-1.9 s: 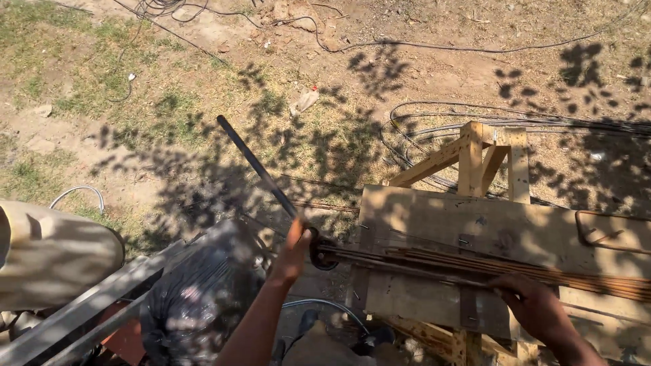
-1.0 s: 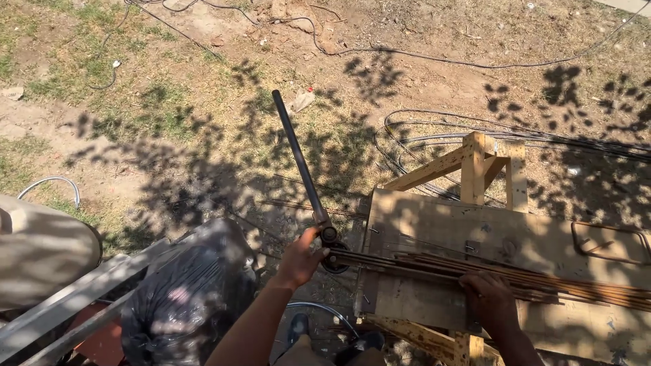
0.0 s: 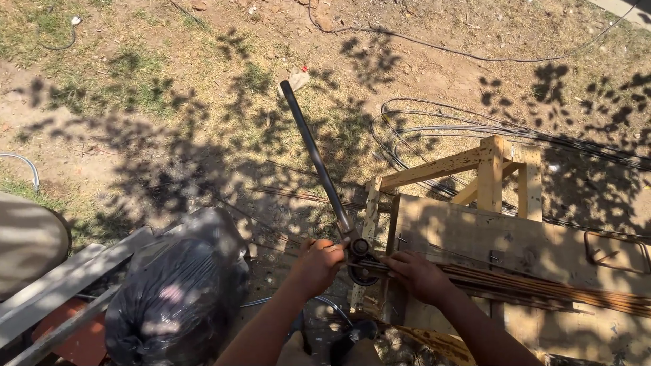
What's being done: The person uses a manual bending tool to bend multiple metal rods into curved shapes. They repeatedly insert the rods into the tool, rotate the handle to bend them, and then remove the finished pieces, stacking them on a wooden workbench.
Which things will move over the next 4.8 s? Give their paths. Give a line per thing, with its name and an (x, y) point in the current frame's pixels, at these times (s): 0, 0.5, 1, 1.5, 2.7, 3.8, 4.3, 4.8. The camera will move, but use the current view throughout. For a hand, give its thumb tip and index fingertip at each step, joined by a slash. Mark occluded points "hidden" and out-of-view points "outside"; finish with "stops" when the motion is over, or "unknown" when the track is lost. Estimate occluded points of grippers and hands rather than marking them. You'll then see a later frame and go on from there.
metal lever handle of the rod bender: (318, 161) (318, 161) (318, 161) (318, 161) (228, 276) hidden hidden (320, 159)
thin rusty steel rod: (448, 282) (444, 282) (444, 281) (447, 278) (447, 283) hidden hidden (363, 231)
left hand: (339, 262)/(339, 267) (358, 259)/(345, 264) (359, 260)/(346, 262) (348, 264)/(339, 271) (157, 258)/(148, 279) unknown
right hand: (393, 272)/(380, 256) (388, 270)/(381, 260) (388, 268)/(381, 259) (387, 276)/(383, 261) (386, 275)/(389, 267) unknown

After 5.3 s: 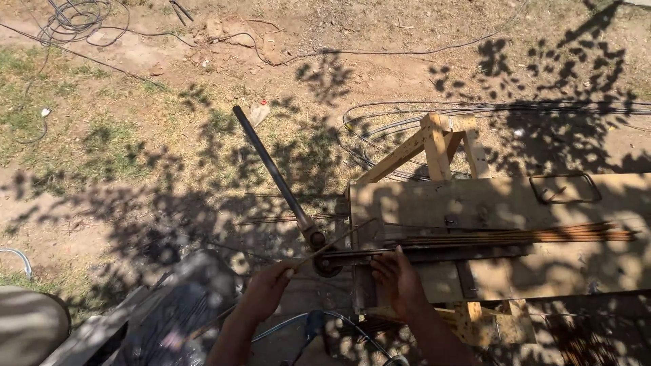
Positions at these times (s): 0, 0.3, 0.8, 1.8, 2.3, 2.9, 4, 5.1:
metal lever handle of the rod bender: (275, 171) (275, 171) (275, 171) (275, 171) (258, 182) (212, 330) (214, 346) (230, 201)
thin rusty steel rod: (300, 264) (299, 261) (289, 263) (298, 261) (317, 266) (333, 260) (324, 263) (329, 261)
left hand: (291, 271)/(299, 272) (306, 262)/(305, 270) (310, 263)/(311, 269) (313, 262)/(313, 266) (272, 176)/(269, 179) (141, 355)/(142, 354) (308, 324)/(301, 285) (292, 262)/(306, 235)
right hand: (399, 253)/(384, 253) (421, 250)/(394, 253) (482, 285)/(462, 282) (402, 253)/(405, 245) (400, 256)/(405, 248) (396, 255)/(405, 251) (389, 295)/(389, 282) (358, 307)/(339, 322)

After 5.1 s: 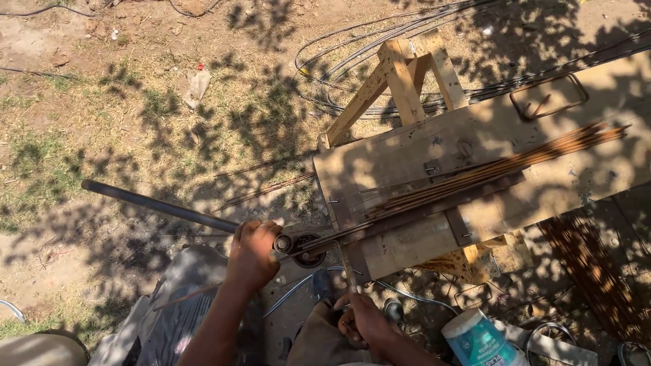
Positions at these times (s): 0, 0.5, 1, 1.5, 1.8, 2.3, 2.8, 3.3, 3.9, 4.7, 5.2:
metal lever handle of the rod bender: (180, 213) (183, 236) (180, 236) (182, 232) (182, 233) (194, 247) (247, 361) outside outside stops
thin rusty steel rod: (310, 247) (312, 248) (312, 246) (312, 250) (312, 249) (320, 254) (321, 256) (337, 265) (317, 317) (325, 330) (324, 325)
left hand: (271, 261)/(277, 228) (277, 264)/(273, 237) (280, 267)/(274, 243) (283, 265)/(280, 237) (283, 269)/(281, 237) (150, 248)/(122, 257) outside outside (329, 364)/(338, 362) (342, 365)/(325, 361) (335, 354)/outside
right hand: (352, 288)/(336, 308) (354, 286)/(337, 310) (354, 285)/(340, 309) (355, 285)/(341, 310) (357, 284)/(341, 309) (363, 290)/(345, 311) (350, 287)/(337, 310) (353, 304)/(347, 298) (343, 338)/(329, 316) (339, 332)/(342, 326) (352, 343)/(331, 323)

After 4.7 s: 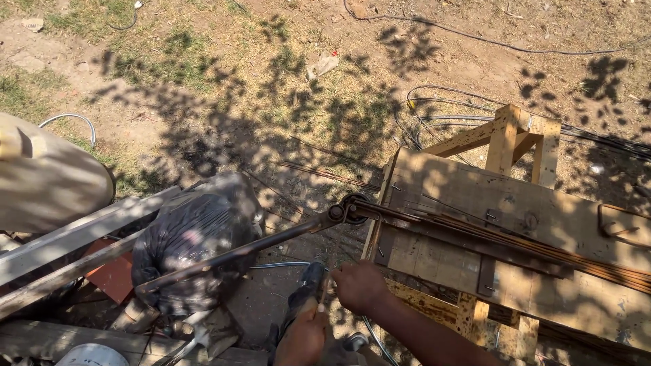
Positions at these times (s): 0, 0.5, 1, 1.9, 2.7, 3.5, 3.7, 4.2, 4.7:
metal lever handle of the rod bender: (236, 253) (236, 253) (236, 253) (291, 118) (284, 122) (282, 132) (276, 132) stops
thin rusty steel rod: (328, 277) (327, 275) (328, 253) (351, 204) (377, 219) (397, 224) stops
left hand: (327, 307)/(310, 301) (317, 307)/(310, 322) (312, 304)/(313, 304) (318, 185)/(314, 191) (333, 201)/(319, 200) (337, 201)/(329, 182) (332, 203)/(315, 204) stops
right hand: (338, 285)/(341, 285) (344, 299)/(336, 274) (373, 254)/(369, 229) (374, 223)/(375, 227) (409, 229)/(415, 235) (423, 237)/(416, 248) (419, 239)/(422, 256) (416, 242)/(420, 258) (423, 236)/(418, 254)

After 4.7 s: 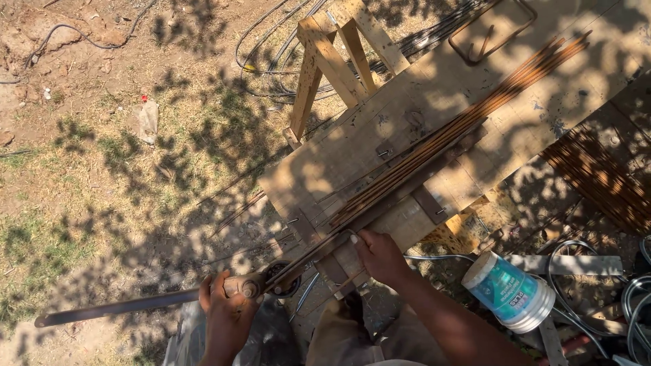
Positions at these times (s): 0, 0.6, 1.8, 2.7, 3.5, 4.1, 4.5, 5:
metal lever handle of the rod bender: (140, 304) (165, 326) outside (138, 286) (129, 288) (142, 241) (140, 240) (154, 228)
thin rusty steel rod: (328, 258) (331, 276) (322, 257) (402, 270) (361, 278) (338, 303) (304, 294) (303, 305)
left hand: (258, 301)/(242, 321) (130, 342)/(110, 340) outside (193, 275)/(188, 270) (262, 315)/(239, 302) (267, 304)/(248, 276) (268, 308)/(248, 280) (264, 302)/(254, 308)
right hand: (352, 239)/(364, 257) (356, 237)/(357, 252) (350, 228)/(352, 238) (437, 296)/(436, 291) (390, 305)/(387, 297) (331, 336)/(369, 299) (296, 327)/(332, 281) (293, 328)/(322, 294)

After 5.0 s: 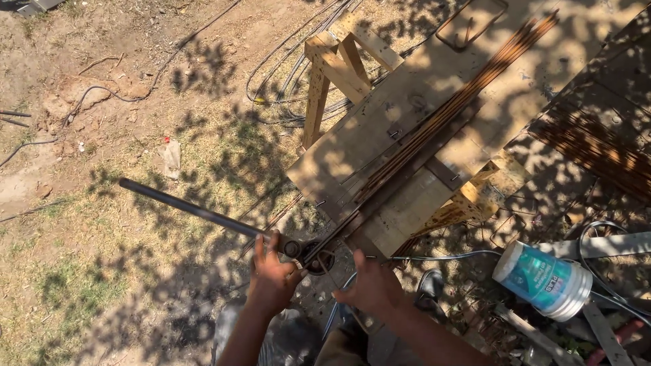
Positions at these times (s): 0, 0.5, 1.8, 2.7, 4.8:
metal lever handle of the rod bender: (203, 213) (206, 217) (189, 254) (207, 283) (250, 347)
thin rusty steel rod: (341, 274) (342, 286) (340, 284) (338, 275) (321, 262)
left hand: (305, 271)/(296, 281) (307, 266)/(294, 284) (269, 270)/(249, 253) (302, 272)/(294, 261) outside
right hand: (334, 295)/(357, 264) (335, 294)/(357, 257) (335, 295)/(356, 257) (333, 296)/(355, 264) (317, 308)/(338, 261)

